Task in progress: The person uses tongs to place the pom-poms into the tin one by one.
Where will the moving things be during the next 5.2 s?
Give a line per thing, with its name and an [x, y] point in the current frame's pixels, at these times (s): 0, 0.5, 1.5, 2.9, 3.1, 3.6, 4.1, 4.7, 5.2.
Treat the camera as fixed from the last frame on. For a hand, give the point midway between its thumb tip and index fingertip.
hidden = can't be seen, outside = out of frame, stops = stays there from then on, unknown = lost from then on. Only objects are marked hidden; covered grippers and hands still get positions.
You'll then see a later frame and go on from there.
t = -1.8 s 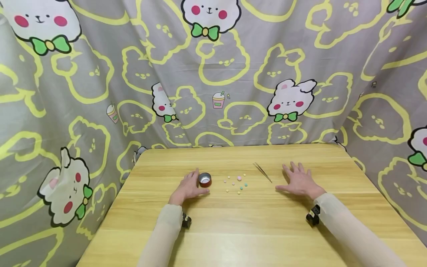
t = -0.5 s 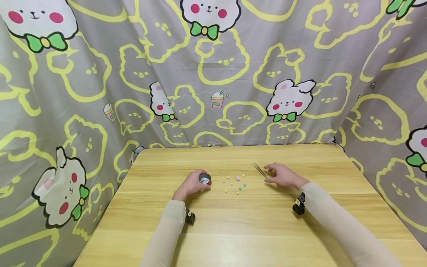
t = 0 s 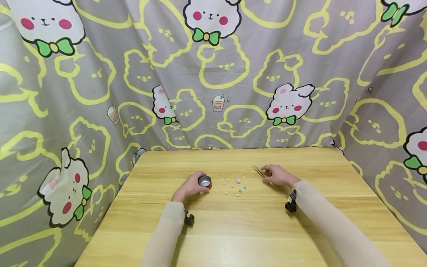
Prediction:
metal tweezers: [259, 172] [259, 172] [265, 172] [258, 182] [254, 183] [253, 183] [254, 183] [251, 178] [248, 173]
teal pom-pom: [245, 188] [245, 188] [245, 188] [245, 188] [245, 188] [245, 188] [245, 185] [243, 179] [239, 175]
right hand: [262, 176] [262, 175] [269, 175] [259, 184] [258, 185] [257, 186] [257, 185] [255, 180] [250, 175]

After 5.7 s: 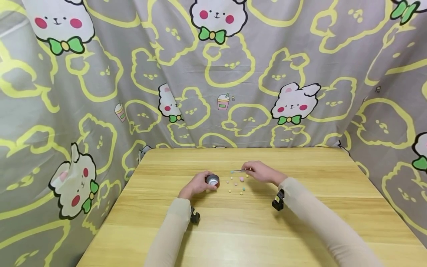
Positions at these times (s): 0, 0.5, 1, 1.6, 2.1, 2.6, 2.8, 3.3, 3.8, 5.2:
metal tweezers: [242, 171] [233, 171] [226, 174] [223, 176] [224, 173] [236, 166] [244, 164] [256, 167] [255, 171] [256, 174]
teal pom-pom: [233, 172] [224, 172] [218, 175] [214, 179] [213, 183] hidden hidden hidden hidden hidden
right hand: [244, 173] [235, 173] [229, 175] [224, 178] [224, 175] [239, 168] [247, 166] [260, 169] [259, 174] [259, 177]

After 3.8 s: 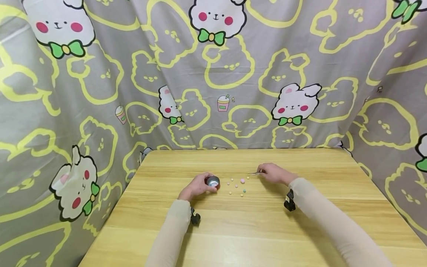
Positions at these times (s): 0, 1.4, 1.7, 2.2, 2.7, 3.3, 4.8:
metal tweezers: [256, 173] [256, 175] [256, 176] [254, 172] [245, 171] [231, 174] [221, 177]
yellow pom-pom: [248, 177] [248, 177] [248, 178] [246, 174] [237, 173] [223, 176] [213, 181]
right hand: [260, 175] [259, 178] [259, 178] [257, 174] [248, 173] [234, 175] [223, 178]

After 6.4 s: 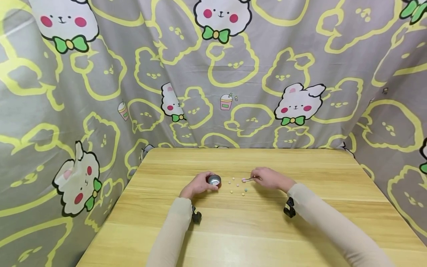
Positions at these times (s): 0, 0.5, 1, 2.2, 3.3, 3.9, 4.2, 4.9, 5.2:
metal tweezers: [251, 179] [252, 184] [252, 186] [254, 186] [252, 180] [241, 174] [235, 173] [225, 175] [223, 177]
teal pom-pom: [246, 191] [246, 191] [246, 191] [247, 190] [244, 184] [233, 177] [227, 175] [217, 178] [215, 180]
right hand: [253, 182] [255, 186] [255, 188] [257, 189] [256, 182] [244, 176] [238, 174] [228, 177] [226, 178]

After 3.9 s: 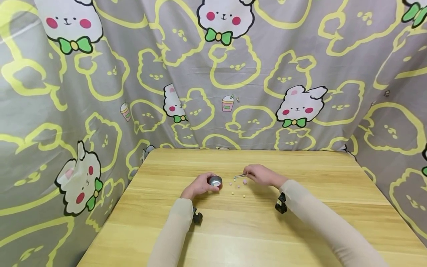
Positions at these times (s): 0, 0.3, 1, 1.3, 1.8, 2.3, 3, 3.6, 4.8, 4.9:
metal tweezers: [242, 175] [236, 174] [226, 176] [224, 178] [224, 178] [228, 178] [240, 182] [247, 187] [252, 192] [252, 192]
teal pom-pom: [235, 178] [229, 176] [218, 179] [217, 181] [216, 184] hidden hidden hidden hidden hidden
right hand: [246, 177] [239, 176] [229, 178] [228, 179] [227, 179] [230, 180] [242, 185] [250, 189] [254, 195] [255, 195]

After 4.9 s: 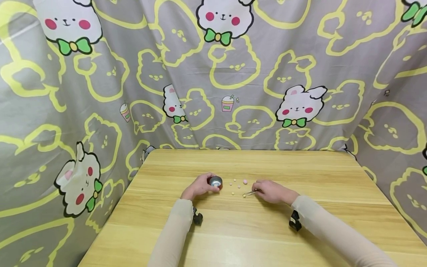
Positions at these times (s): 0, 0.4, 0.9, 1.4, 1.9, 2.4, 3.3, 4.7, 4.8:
metal tweezers: [252, 192] [252, 193] [252, 192] [252, 186] [247, 180] [240, 175] [226, 176] [230, 174] [233, 173]
yellow pom-pom: [244, 196] [244, 196] [245, 195] [243, 188] [239, 182] [233, 178] [219, 179] hidden hidden
right hand: [255, 195] [255, 195] [256, 194] [255, 188] [250, 182] [243, 177] [229, 177] [234, 176] [237, 176]

